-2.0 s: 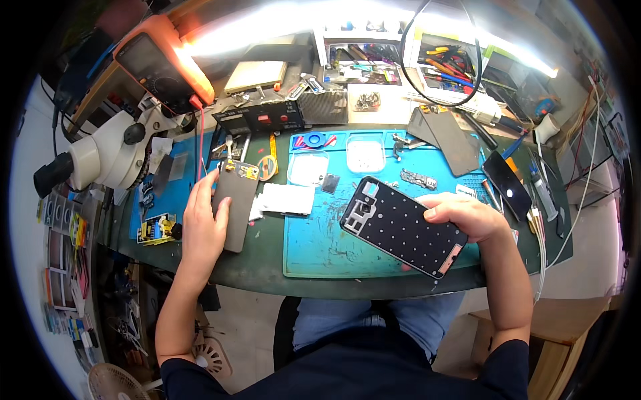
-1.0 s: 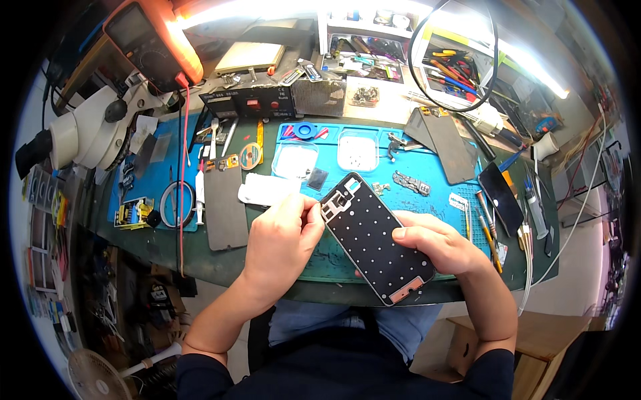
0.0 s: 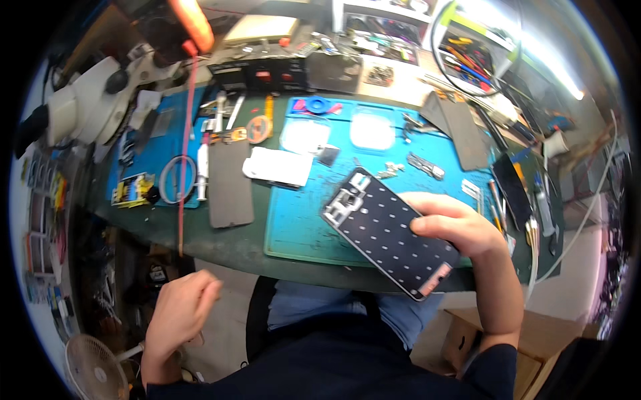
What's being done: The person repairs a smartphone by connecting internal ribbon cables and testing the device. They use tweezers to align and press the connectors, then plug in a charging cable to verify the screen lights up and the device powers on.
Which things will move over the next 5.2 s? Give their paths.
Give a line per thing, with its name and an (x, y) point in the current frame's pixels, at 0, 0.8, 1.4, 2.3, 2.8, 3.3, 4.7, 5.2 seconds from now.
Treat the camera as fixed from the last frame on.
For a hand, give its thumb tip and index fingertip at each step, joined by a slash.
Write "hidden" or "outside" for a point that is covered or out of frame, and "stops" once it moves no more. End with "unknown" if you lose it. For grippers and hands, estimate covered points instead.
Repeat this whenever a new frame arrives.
metal tweezers with yellow band: (481, 203) (481, 203) (481, 203) (485, 244) (391, 261) (377, 249) (376, 247) (406, 273)
left hand: (216, 287)/(213, 290) (203, 302)/(212, 297) (267, 320)/(292, 319) (338, 234)/(343, 185) (321, 223)/(322, 204) (330, 251)/(327, 211) (332, 251)/(328, 214) (323, 248)/(332, 241)
right hand: (415, 224)/(385, 208) (389, 225)/(370, 211) (463, 192)/(458, 184) (474, 248)/(472, 216) (365, 260)/(369, 235) (353, 247)/(359, 227) (354, 240)/(359, 224) (360, 268)/(359, 255)

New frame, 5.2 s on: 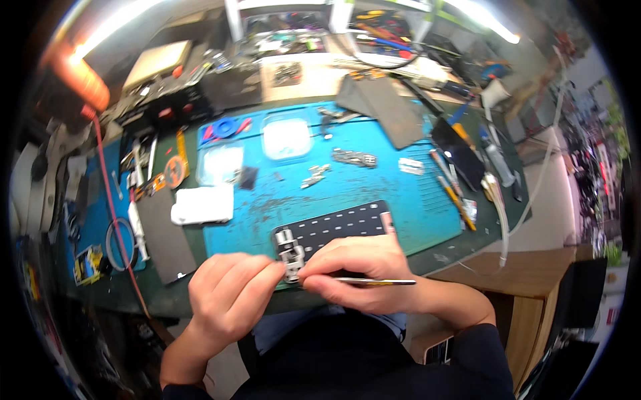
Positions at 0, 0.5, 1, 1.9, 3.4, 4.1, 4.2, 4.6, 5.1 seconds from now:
opened smartphone body: (333, 237) (333, 237) (333, 237) (316, 208) (297, 182) (319, 187) (319, 190) (321, 194) (323, 201)
cracked phone screen: (389, 110) (389, 110) (378, 99) (400, 153) (297, 168) (319, 180) (319, 182) (322, 189) (328, 196)
metal tweezers with yellow band: (361, 281) (430, 225) (437, 216) hidden hidden hidden hidden hidden hidden
left hand: (272, 274)/(276, 267) (352, 353)/(342, 327) (297, 286)/(287, 221) (308, 253)/(276, 141) (318, 215)/(276, 132) (316, 222)/(280, 131) (317, 227)/(279, 130) (319, 241)/(282, 129) (314, 252)/(290, 134)
right hand: (312, 286)/(308, 274) (436, 219)/(428, 196) (371, 127)/(399, 88) (435, 133)/(374, 135) (337, 219)/(319, 162) (343, 233)/(319, 171) (343, 239)/(320, 171) (340, 244)/(319, 179) (347, 220)/(324, 186)

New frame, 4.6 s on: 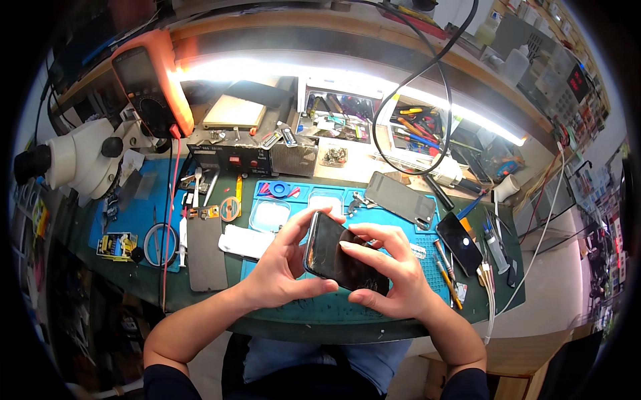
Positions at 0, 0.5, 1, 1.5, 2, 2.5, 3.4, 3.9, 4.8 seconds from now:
opened smartphone body: (344, 259) (345, 264) (345, 258) (337, 253) (340, 252) (378, 224) (370, 228) (368, 229) (372, 225)
left hand: (336, 289)/(327, 205) (330, 297)/(333, 211) (327, 264)/(333, 225) (311, 239)/(311, 211) (335, 289)/(344, 270) (329, 273)/(340, 240) (342, 262)/(347, 248) (340, 261)/(347, 248) (346, 270)/(348, 245)
right hand: (349, 297)/(346, 248) (358, 281)/(348, 253) (363, 267)/(362, 232) (379, 251)/(363, 246) (389, 238)/(365, 238) (396, 240)/(389, 225) (381, 238)/(375, 225) (377, 239)/(372, 227) (357, 264)/(381, 229)

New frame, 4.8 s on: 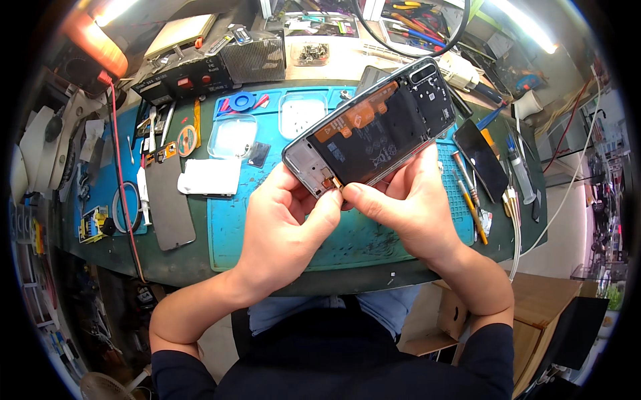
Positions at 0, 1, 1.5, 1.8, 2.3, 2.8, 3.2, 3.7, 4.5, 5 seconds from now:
opened smartphone body: (369, 130) (379, 139) (394, 145) (398, 145) (386, 141) (369, 129) (369, 126) (370, 124) (367, 135) (334, 206)
left hand: (336, 197)/(336, 159) (337, 210)/(336, 172) (340, 207)/(344, 175) (338, 206)/(340, 176) (336, 209)/(336, 176) (335, 198)/(336, 162) (332, 191)/(331, 164) (327, 188)/(327, 165) (326, 221)/(321, 174) (282, 219)/(261, 153)
right hand: (350, 187)/(382, 135) (353, 200)/(381, 124) (356, 199)/(394, 108) (356, 200)/(395, 109) (351, 195)/(385, 122) (357, 187)/(385, 128) (357, 187)/(384, 128) (357, 183)/(382, 127) (390, 154)/(375, 128) (351, 207)/(327, 183)

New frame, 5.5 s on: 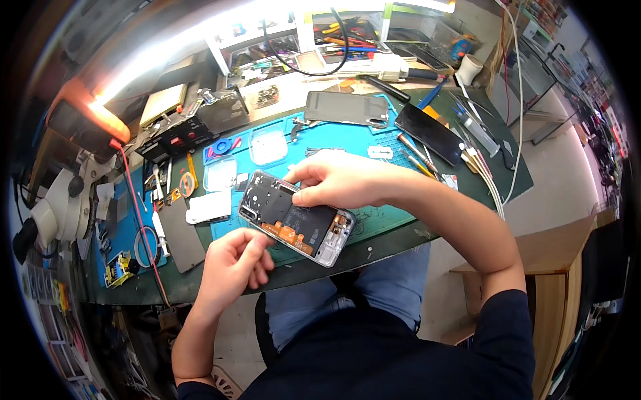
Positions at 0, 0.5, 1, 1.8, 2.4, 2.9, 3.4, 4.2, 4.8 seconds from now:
opened smartphone body: (296, 218) (304, 220) (304, 220) (300, 223) (301, 226) (307, 224) (306, 224) (306, 229) (305, 229)
metal tweezers with yellow band: (382, 179) (382, 179) (382, 179) (405, 157) (404, 182) (377, 188) (374, 190) (372, 190) (370, 187)
left hand: (261, 238)/(266, 237) (303, 249)/(302, 196) (316, 247)/(318, 199) (314, 252)/(319, 200) (316, 254)/(320, 201) (322, 250)/(324, 201) (323, 248)/(322, 204) (322, 253)/(323, 210) (321, 254)/(321, 211)
right hand: (296, 204)/(283, 193) (306, 187)/(302, 178) (364, 154)/(355, 148) (400, 193)/(387, 172) (367, 211)/(356, 190) (354, 220)/(352, 203) stops

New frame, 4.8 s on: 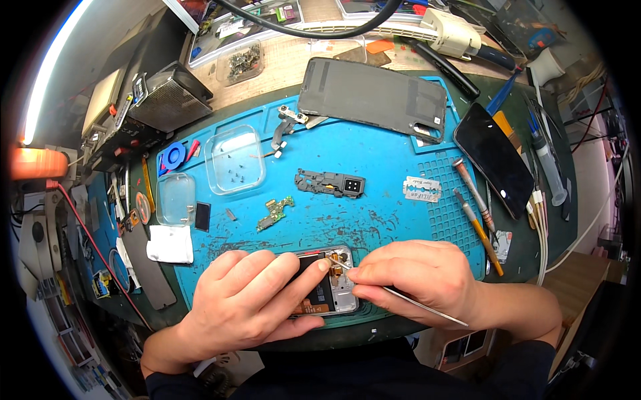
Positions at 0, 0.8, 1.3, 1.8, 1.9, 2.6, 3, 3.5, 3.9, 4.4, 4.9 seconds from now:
metal tweezers with yellow band: (399, 294) (404, 294) (302, 234) (400, 216) (406, 228) (430, 285) (411, 291) (377, 280) (379, 279) (365, 279) (348, 288)
small green circuit board: (274, 212) (274, 212) (274, 212) (367, 236) (414, 271) (403, 271) (376, 269) (340, 264) (341, 263) (337, 262) (338, 273)
left hand: (313, 318)/(318, 269) (315, 317)/(322, 267) (319, 313)/(313, 270) (290, 309)/(288, 282) (295, 302)/(299, 277) (331, 260)/(347, 236) (341, 240)/(338, 227) (320, 242)/(322, 229) (319, 242)/(319, 230) (320, 244)/(322, 234) (318, 260)/(329, 251)
right hand: (362, 291)/(363, 276) (363, 291)/(365, 277) (319, 213)/(301, 194) (383, 232)/(373, 208) (414, 253)/(403, 230) (414, 284)/(411, 261) (392, 282)/(387, 261) (364, 283)/(361, 264) (367, 285)/(363, 268) (363, 285)/(357, 266) (369, 284)/(356, 271)

